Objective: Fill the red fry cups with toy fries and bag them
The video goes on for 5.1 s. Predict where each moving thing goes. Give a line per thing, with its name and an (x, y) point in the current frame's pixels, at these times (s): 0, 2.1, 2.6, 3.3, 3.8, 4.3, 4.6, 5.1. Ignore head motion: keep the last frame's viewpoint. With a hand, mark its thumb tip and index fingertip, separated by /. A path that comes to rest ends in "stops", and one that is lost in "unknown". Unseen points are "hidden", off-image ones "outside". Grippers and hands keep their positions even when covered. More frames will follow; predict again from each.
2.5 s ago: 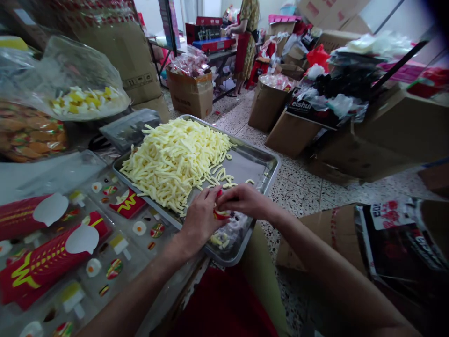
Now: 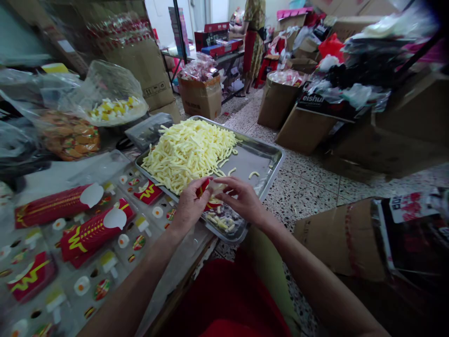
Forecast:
red fry cup: (209, 194) outside outside hidden hidden hidden hidden hidden
red fry cup: hidden hidden hidden (127, 214) (156, 209) (158, 213) (173, 213) (167, 212)
short stack of red fry cups: (93, 234) (93, 234) (98, 234) (82, 241) (93, 236) stops
right hand: (223, 194)/(215, 188) outside (106, 226)/(117, 226) (133, 224)/(136, 221) (196, 167)/(200, 143) (229, 179)/(221, 167) (231, 172)/(224, 165) (232, 184)/(226, 182)

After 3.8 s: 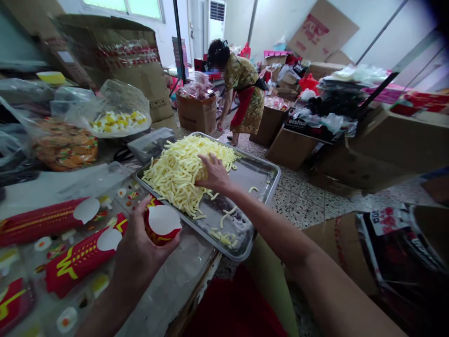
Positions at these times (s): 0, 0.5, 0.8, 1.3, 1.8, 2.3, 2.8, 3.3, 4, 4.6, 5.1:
red fry cup: (163, 226) (165, 230) (180, 229) (173, 228) (176, 233) (194, 225) (212, 190) (184, 196) (175, 213) (186, 223) (233, 197)
left hand: (176, 229)/(149, 199) (176, 233)/(155, 201) (191, 234)/(176, 203) (186, 236)/(172, 200) (187, 242)/(174, 204) (199, 233)/(193, 201) (220, 197)/(212, 170) (196, 205)/(181, 176) (189, 221)/(174, 192) (194, 232)/(185, 200) (235, 204)/(225, 176)
right hand: (200, 182)/(203, 159) (231, 194)/(223, 182) (234, 188)/(227, 180) (235, 200)/(229, 197) (228, 223)/(224, 214) (230, 212)/(226, 212) (212, 188)/(210, 190) (218, 199)/(219, 194) (224, 206)/(216, 196) (214, 211)/(211, 205) (233, 198)/(226, 197)

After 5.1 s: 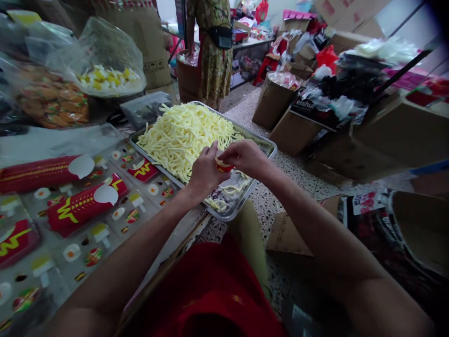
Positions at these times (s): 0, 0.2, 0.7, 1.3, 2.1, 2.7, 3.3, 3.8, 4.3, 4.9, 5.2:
red fry cup: (224, 165) (217, 162) (187, 169) (184, 181) (178, 193) outside outside outside hidden hidden hidden
red fry cup: hidden hidden hidden hidden hidden hidden hidden hidden (120, 185) (212, 175) (211, 177)
short stack of red fry cups: (82, 208) (82, 208) (82, 208) (82, 208) (82, 208) (82, 208) (82, 208) (96, 202) (55, 211) (86, 204) (86, 204)
left hand: (225, 172)/(218, 144) (222, 171)/(217, 143) (197, 178)/(187, 147) (193, 191)/(182, 162) (185, 196)/(171, 168) outside outside (96, 217)/(86, 190) (125, 198)/(111, 165) (216, 184)/(212, 159) (213, 185)/(211, 162)
right hand: (224, 164)/(217, 163) (224, 160)/(217, 153) (243, 183)/(240, 184) (220, 185)/(218, 184) (179, 194)/(176, 201) (48, 320)/(60, 314) (41, 331)/(38, 336) (90, 203)/(100, 206) (126, 190)/(132, 188) (241, 174)/(245, 169) (241, 173)/(243, 173)

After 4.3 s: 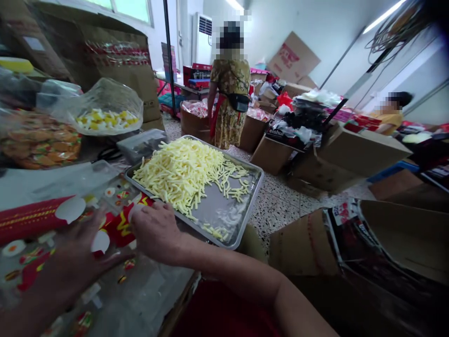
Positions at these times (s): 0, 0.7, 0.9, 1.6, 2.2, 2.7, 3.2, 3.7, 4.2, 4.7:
red fry cup: (125, 225) (215, 204) (214, 206) (226, 200) (214, 181) (200, 194) (205, 196) (210, 206) (218, 202) (217, 204)
short stack of red fry cups: (46, 267) (75, 257) stops
small bunch of toy fries: hidden hidden hidden hidden hidden hidden (221, 197) (227, 183) (219, 195) (219, 195)
left hand: (128, 239)/(117, 205) (220, 212)/(214, 189) (217, 214)/(212, 191) (229, 207)/(227, 187) (220, 187)/(213, 167) (209, 202)/(201, 178) (211, 206)/(206, 180) (215, 214)/(210, 191) (220, 206)/(216, 188) (217, 204)/(217, 189)
right hand: (133, 229)/(137, 227) (239, 199)/(242, 194) (239, 198)/(241, 198) (231, 197)/(230, 199) (228, 176)/(223, 171) (236, 193)/(233, 194) (227, 195)/(224, 195) (223, 191)/(225, 190) (222, 199)/(220, 202) (220, 200)/(217, 203)

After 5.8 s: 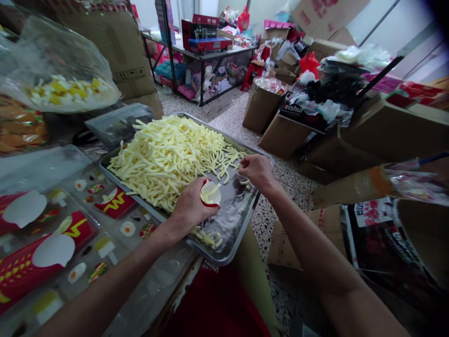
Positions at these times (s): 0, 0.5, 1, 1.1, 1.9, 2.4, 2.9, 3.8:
red fry cup: (210, 196) (211, 198) (209, 198) (205, 199) outside outside outside hidden
left hand: (215, 206)/(212, 182) (218, 211)/(212, 186) (213, 207)/(204, 189) (207, 203)/(199, 190) outside outside outside (152, 232)/(144, 197)
right hand: (240, 171)/(239, 166) (247, 179)/(244, 176) (218, 187)/(218, 186) (209, 194)/(208, 195) outside outside (34, 329)/(47, 316) (158, 225)/(160, 226)

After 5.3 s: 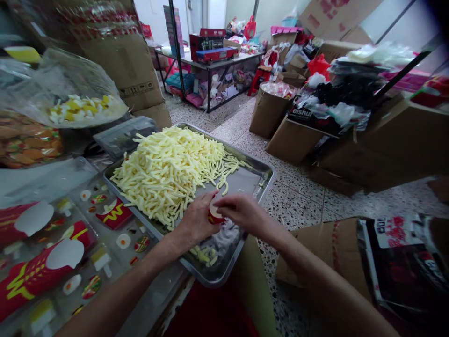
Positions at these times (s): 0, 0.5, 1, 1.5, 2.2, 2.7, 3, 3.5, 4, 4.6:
red fry cup: (216, 211) (211, 206) (210, 211) (210, 204) (204, 215) (187, 225) (206, 226) (199, 209) (199, 211) (190, 216)
small bunch of toy fries: hidden (220, 185) (221, 190) (213, 201) (204, 215) (187, 224) (190, 218) (195, 210) (196, 211) (187, 214)
left hand: (216, 222)/(219, 192) (211, 217)/(211, 186) (212, 222)/(209, 193) (219, 219)/(217, 197) (209, 230)/(206, 195) (193, 236)/(188, 198) (207, 233)/(208, 197) (206, 222)/(200, 183) (206, 223)/(200, 186) (200, 228)/(191, 190)
right hand: (221, 205)/(216, 207) (225, 184)/(221, 184) (219, 196)/(219, 196) (220, 209)/(216, 214) (224, 229)/(219, 227) (223, 244)/(219, 243) (209, 224)/(203, 225) (235, 171)/(232, 167) (235, 175)/(236, 173) (211, 195)/(214, 193)

